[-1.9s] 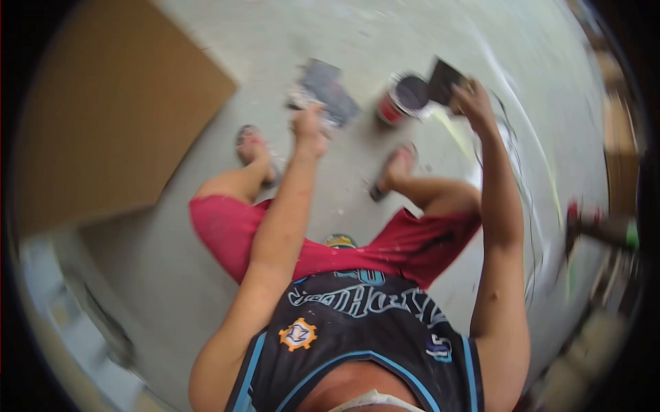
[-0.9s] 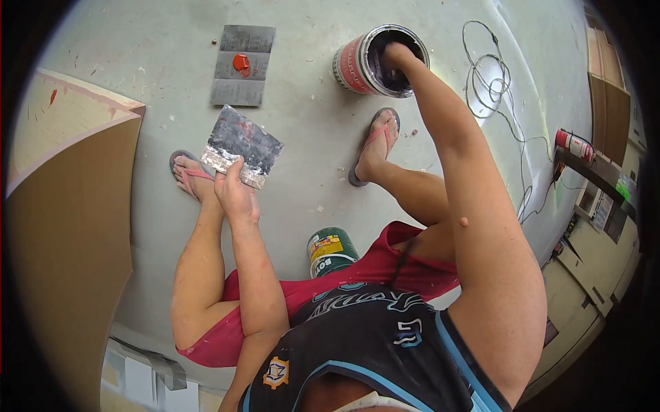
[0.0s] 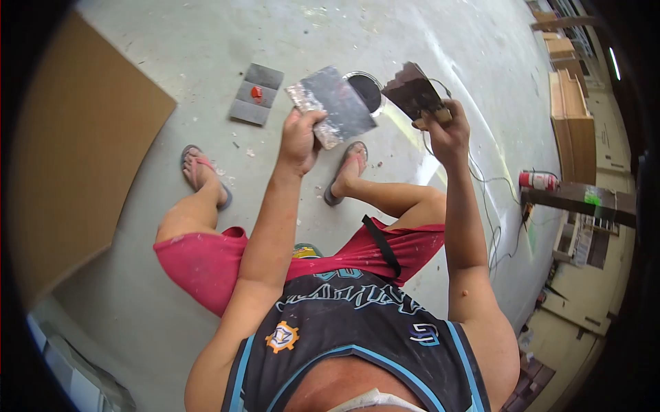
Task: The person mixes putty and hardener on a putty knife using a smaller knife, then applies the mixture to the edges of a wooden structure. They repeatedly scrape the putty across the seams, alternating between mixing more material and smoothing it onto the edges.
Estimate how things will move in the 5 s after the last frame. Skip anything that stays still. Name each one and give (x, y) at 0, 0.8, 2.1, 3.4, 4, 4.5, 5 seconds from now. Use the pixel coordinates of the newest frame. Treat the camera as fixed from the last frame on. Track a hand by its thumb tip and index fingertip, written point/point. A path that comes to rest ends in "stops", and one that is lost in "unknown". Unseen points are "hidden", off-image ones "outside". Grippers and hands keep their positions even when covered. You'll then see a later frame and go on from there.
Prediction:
large putty-stained scraper: (332, 106) (282, 146) (239, 176) (168, 186) (162, 186) (179, 151) (244, 118)
smaller steel putty knife: (416, 95) (372, 132) (329, 128) (278, 94) (264, 93) (268, 81) (277, 82)
left hand: (321, 112)/(323, 96) (276, 168)/(268, 121) (229, 205)/(221, 164) (153, 214)/(152, 176) (201, 107)/(198, 98) (173, 177)/(167, 153) (238, 146)/(228, 116)
right hand: (426, 112)/(433, 104) (379, 144)/(359, 128) (360, 155)/(361, 121) (283, 98)/(273, 93) (268, 97)/(268, 99) (270, 81)/(265, 76) (309, 89)/(297, 82)

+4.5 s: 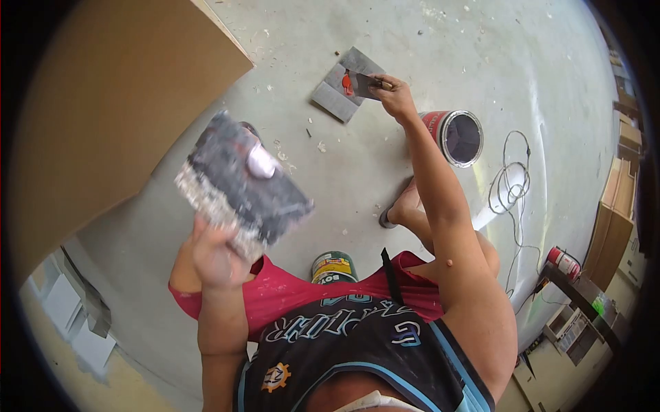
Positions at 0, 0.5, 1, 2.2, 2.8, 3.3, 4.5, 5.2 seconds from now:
large putty-stained scraper: (242, 185) (355, 228) (273, 285) (190, 288) (167, 239) (383, 360) (386, 251) (301, 191)
smaller steel putty knife: (370, 87) (426, 214) (405, 172) (329, 82) (493, 162) (479, 404) (519, 195) (458, 141)
left hand: (229, 231)/(224, 174) (335, 260)/(332, 212) (271, 317)/(249, 272) (240, 123)/(236, 120) (162, 269)/(150, 226) (345, 382)/(385, 333) (363, 287)/(361, 222) (295, 247)/(273, 181)
right hand: (372, 88)/(367, 79) (453, 225)/(452, 237) (423, 187)/(408, 182) (338, 86)/(336, 80) (509, 190)/(526, 158) (464, 393)/outside (524, 203)/(523, 187) (462, 134)/(459, 134)

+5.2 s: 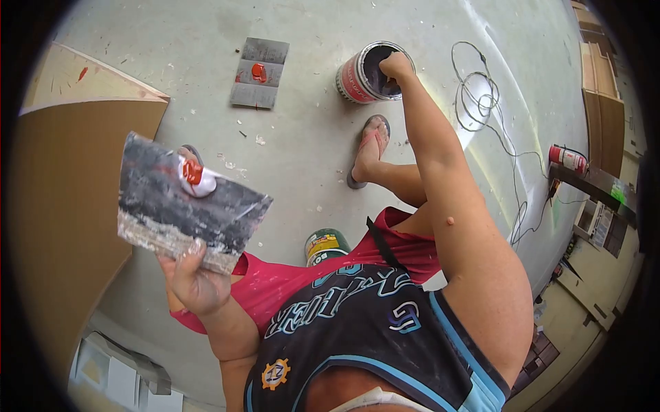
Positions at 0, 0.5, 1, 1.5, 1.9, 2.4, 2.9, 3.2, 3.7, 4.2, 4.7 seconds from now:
large putty-stained scraper: (189, 204) (185, 208) (231, 195) (227, 296) (173, 328) (224, 313) (202, 317) (221, 340) (203, 345) (200, 310) (204, 319)
smaller steel putty knife: (386, 74) (388, 72) (461, 74) (342, 213) (338, 258) (329, 320) (281, 399) (277, 372) (290, 396) (294, 384) (268, 388)
left hand: (198, 253)/(167, 206) (194, 264)/(156, 218) (240, 229)/(214, 178) (243, 319)/(206, 288) (209, 340)/(179, 327) (231, 338)/(225, 310) (214, 337)/(180, 299) (224, 354)/(199, 325) (217, 356)/(197, 333) (195, 318)/(178, 292) (199, 327)/(182, 303)
right hand: (385, 66)/(384, 67) (387, 63)/(387, 67) (473, 94)/(470, 78) (376, 225)/(337, 249) (373, 278)/(365, 242) (360, 328)/(352, 296) (326, 371)/outside (324, 356)/(301, 388) (344, 382)/(290, 399) (338, 373)/(288, 385) (325, 377)/(275, 396)

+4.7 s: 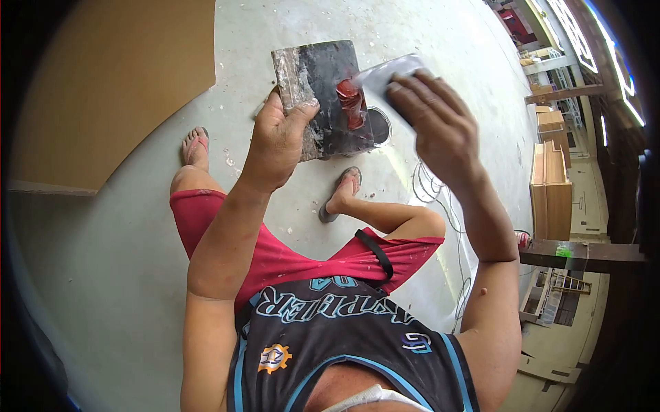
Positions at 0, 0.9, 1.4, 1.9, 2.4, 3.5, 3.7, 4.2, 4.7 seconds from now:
large putty-stained scraper: (321, 100) (300, 69) (336, 96) (309, 84) (317, 93) (307, 91) (312, 93) (312, 95) (298, 89)
smaller steel putty knife: (394, 84) (394, 113) (393, 88) (379, 115) (411, 81) (401, 78) (389, 82) (388, 69) (358, 94)
left hand: (311, 103)/(316, 85) (301, 97)/(292, 67) (339, 132)/(338, 107) (298, 98)/(299, 72) (313, 113)/(312, 80) (292, 108)/(294, 78) (301, 112)/(300, 80) (298, 107)/(297, 81) (278, 100)/(292, 84)
right hand: (405, 113)/(395, 91) (412, 117)/(405, 108) (417, 92)/(409, 83) (376, 133)/(372, 111) (416, 109)/(403, 90) (397, 121)/(379, 91) (396, 122)/(377, 96) (398, 99)/(381, 73) (378, 123)/(360, 92)

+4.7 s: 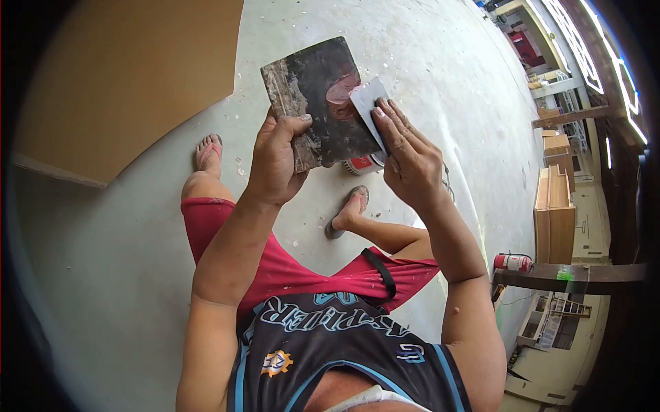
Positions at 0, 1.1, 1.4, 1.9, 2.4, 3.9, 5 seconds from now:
large putty-stained scraper: (319, 105) (337, 108) (329, 109) (343, 117) (343, 122) (344, 106) (359, 157)
smaller steel putty knife: (373, 113) (453, 123) (389, 137) (416, 126) (417, 114) (403, 136) hidden
left hand: (300, 113)/(313, 99) (324, 124)/(327, 98) (321, 126)/(331, 106) (330, 135)/(335, 104) (333, 138)/(333, 108) (345, 154)/(346, 136) (337, 179)/(347, 142)
right hand: (390, 142)/(376, 112) (437, 141)/(447, 117) (380, 170)/(384, 141) (435, 151)/(424, 134) (430, 138)/(418, 120) (418, 143)/(411, 137) (361, 181)/(357, 174)

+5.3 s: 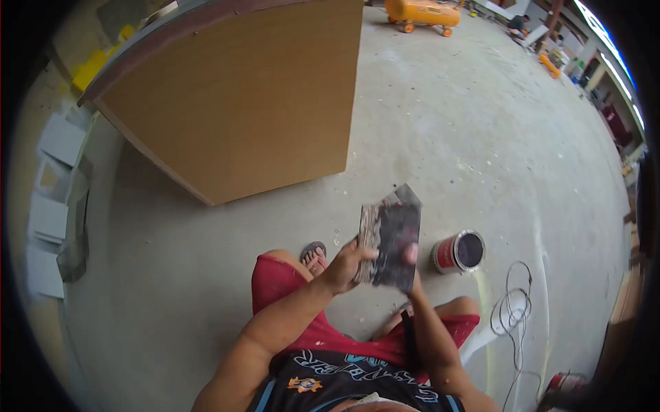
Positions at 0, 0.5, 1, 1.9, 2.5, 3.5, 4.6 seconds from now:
large putty-stained scraper: (390, 245) (388, 210) (303, 196) hidden outside outside outside
smaller steel putty knife: hidden (370, 279) (483, 202) hidden (411, 28) outside outside
left hand: (376, 252)/(384, 233) (380, 220)/(385, 207) (255, 209)/(289, 183) unknown
right hand: (387, 272)/(387, 271) (371, 273)/(371, 275) (490, 203)/(484, 190) unknown

